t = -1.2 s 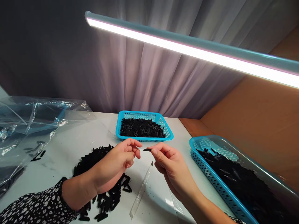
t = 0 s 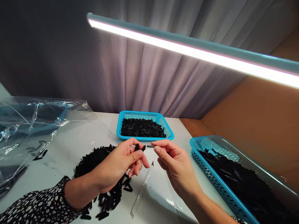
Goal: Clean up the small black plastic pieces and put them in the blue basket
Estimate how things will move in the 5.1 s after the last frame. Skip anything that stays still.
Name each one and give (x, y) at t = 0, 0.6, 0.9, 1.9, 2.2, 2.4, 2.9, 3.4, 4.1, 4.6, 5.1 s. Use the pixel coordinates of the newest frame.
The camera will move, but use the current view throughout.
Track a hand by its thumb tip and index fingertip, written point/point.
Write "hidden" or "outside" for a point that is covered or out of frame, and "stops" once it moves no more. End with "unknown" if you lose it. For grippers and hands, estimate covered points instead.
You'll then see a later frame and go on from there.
small black plastic piece: (151, 146) (147, 156) (150, 152) (154, 149) (147, 153) (147, 152) (151, 148) (150, 149) (151, 148) (150, 151) (150, 151)
left hand: (145, 149)/(143, 150) (148, 155)/(144, 155) (141, 147)/(144, 149) (144, 150)/(146, 148) (146, 151)/(147, 151) (144, 147)/(142, 153) (142, 145)/(146, 141) (144, 150)/(142, 143) (143, 150)/(141, 141) (145, 151)/(146, 149) (146, 147)/(145, 148)
right hand: (155, 144)/(153, 146) (149, 148)/(152, 159) (153, 145)/(157, 157) (157, 143)/(154, 149) (150, 146)/(150, 160) (151, 147)/(154, 160) (153, 146)/(149, 146) (153, 146)/(149, 147) (154, 146)/(150, 146) (153, 148)/(149, 148) (154, 149)/(150, 149)

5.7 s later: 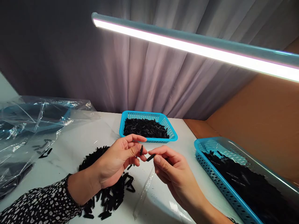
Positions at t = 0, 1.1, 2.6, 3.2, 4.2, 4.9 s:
craft knife with white wrapped handle: (145, 191) (145, 191) (145, 191) (205, 194) (185, 219) (178, 221)
small black plastic piece: (142, 150) (138, 129) hidden hidden hidden hidden
small black plastic piece: (151, 157) (151, 155) (146, 169) (145, 167) (149, 171) (148, 171)
left hand: (146, 143)/(145, 142) (138, 130)/(138, 125) (148, 164)/(147, 164) (150, 166)/(145, 161) (150, 174)/(147, 176) (148, 176)/(147, 178)
right hand: (154, 154)/(149, 155) (154, 151)/(149, 153) (163, 160)/(159, 162) (167, 171)/(169, 177) (156, 182)/(158, 185) (157, 183)/(154, 187)

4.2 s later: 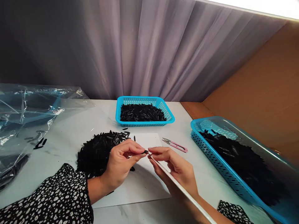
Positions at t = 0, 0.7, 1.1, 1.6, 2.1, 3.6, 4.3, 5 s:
craft knife with white wrapped handle: (180, 189) (174, 191) (175, 190) (175, 189) (172, 191) (185, 189) (193, 191) (176, 193)
left hand: (146, 155)/(144, 156) (145, 156)/(144, 158) (146, 155)/(144, 155) (145, 152)/(142, 153) (146, 153)/(144, 153) (145, 152)/(143, 150) (143, 155)/(143, 162) (145, 156)/(146, 162)
right hand: (152, 161)/(154, 163) (154, 162)/(151, 165) (159, 158)/(156, 165) (156, 161)/(154, 169) (155, 161)/(150, 167) (153, 163)/(156, 168) (153, 164)/(155, 169) (157, 162)/(152, 169)

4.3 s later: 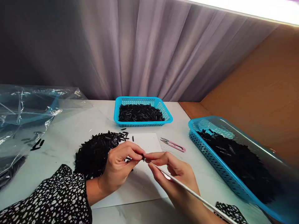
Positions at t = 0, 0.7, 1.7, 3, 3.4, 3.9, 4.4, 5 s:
craft knife with white wrapped handle: (189, 190) (172, 192) (156, 178) hidden (166, 221) (146, 185) (190, 157) (165, 155)
handful of black plastic pieces: hidden hidden hidden hidden hidden hidden (121, 143) (135, 144)
left hand: (141, 156)/(141, 163) (143, 156)/(144, 162) (147, 154)/(141, 152) (114, 138)/(119, 143) (128, 151)/(131, 138) (128, 158)/(122, 161) (136, 127)/(124, 139) (141, 134)/(139, 140)
right hand: (151, 164)/(153, 169) (154, 162)/(150, 169) (157, 151)/(155, 160) (158, 198)/(149, 198) (174, 194)/(171, 211) (157, 163)/(150, 168) (158, 135)/(149, 138) (144, 138)/(143, 140)

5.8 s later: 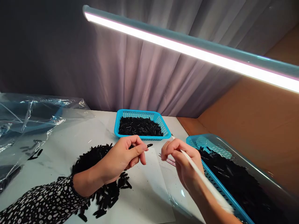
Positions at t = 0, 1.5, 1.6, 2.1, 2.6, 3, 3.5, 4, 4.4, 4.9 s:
craft knife with white wrapped handle: (201, 174) (176, 182) (172, 174) (165, 168) (152, 170) (166, 168) (171, 169) (174, 177) (185, 174) (172, 163)
handful of black plastic pieces: (132, 148) (134, 153) (133, 150) (133, 152) (132, 155) (131, 157) (129, 143) (131, 146) stops
small black plastic piece: (149, 146) (152, 152) (150, 149) hidden hidden hidden hidden hidden hidden hidden
small black plastic piece: hidden hidden hidden hidden hidden (145, 147) (148, 145) (150, 149) (152, 149) (149, 149)
left hand: (152, 143)/(143, 153) (153, 154)/(150, 159) (149, 149)/(147, 154) (134, 127)/(139, 138) (147, 138)/(151, 146) (146, 140)/(148, 144) (145, 138)/(146, 143) (150, 141)/(144, 151) (152, 145)/(147, 152) (150, 145)/(148, 149)
right hand: (168, 146)/(164, 158) (153, 153)/(148, 153) (152, 150)/(147, 149) (148, 149)/(146, 151) (139, 154)/(138, 158) (149, 147)/(145, 148) (151, 145)/(152, 156) (152, 148)/(151, 157) (156, 148)/(159, 164) (163, 161)/(165, 160)

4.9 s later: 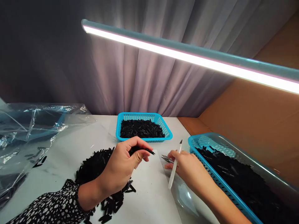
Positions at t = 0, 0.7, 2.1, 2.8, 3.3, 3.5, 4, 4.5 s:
craft knife with white wrapped handle: (175, 165) (187, 189) (190, 196) (190, 197) (191, 197) (191, 197) (196, 185) (185, 175)
pink thread snips: (171, 161) (173, 162) (164, 173) (164, 173) (164, 175) (163, 175) (180, 156) (173, 156)
handful of black plastic pieces: (134, 151) (137, 155) (140, 164) (140, 165) (140, 167) (141, 168) (141, 165) (140, 164)
small black plastic piece: (151, 152) (153, 158) (156, 166) (156, 166) (156, 168) (157, 169) (161, 171) (160, 166)
left hand: (152, 148)/(150, 152) (155, 154)/(152, 159) (154, 162)/(157, 169) (155, 163)/(158, 170) (155, 164)/(159, 171) (156, 166)/(159, 172) (159, 166)/(163, 172) (160, 163)/(159, 168)
right hand: (166, 163)/(168, 162) (168, 165)/(162, 152) (170, 181)/(161, 164) (170, 182)/(162, 164) (171, 183)/(162, 164) (169, 185)/(160, 167) (179, 159)/(174, 147) (171, 160)/(165, 151)

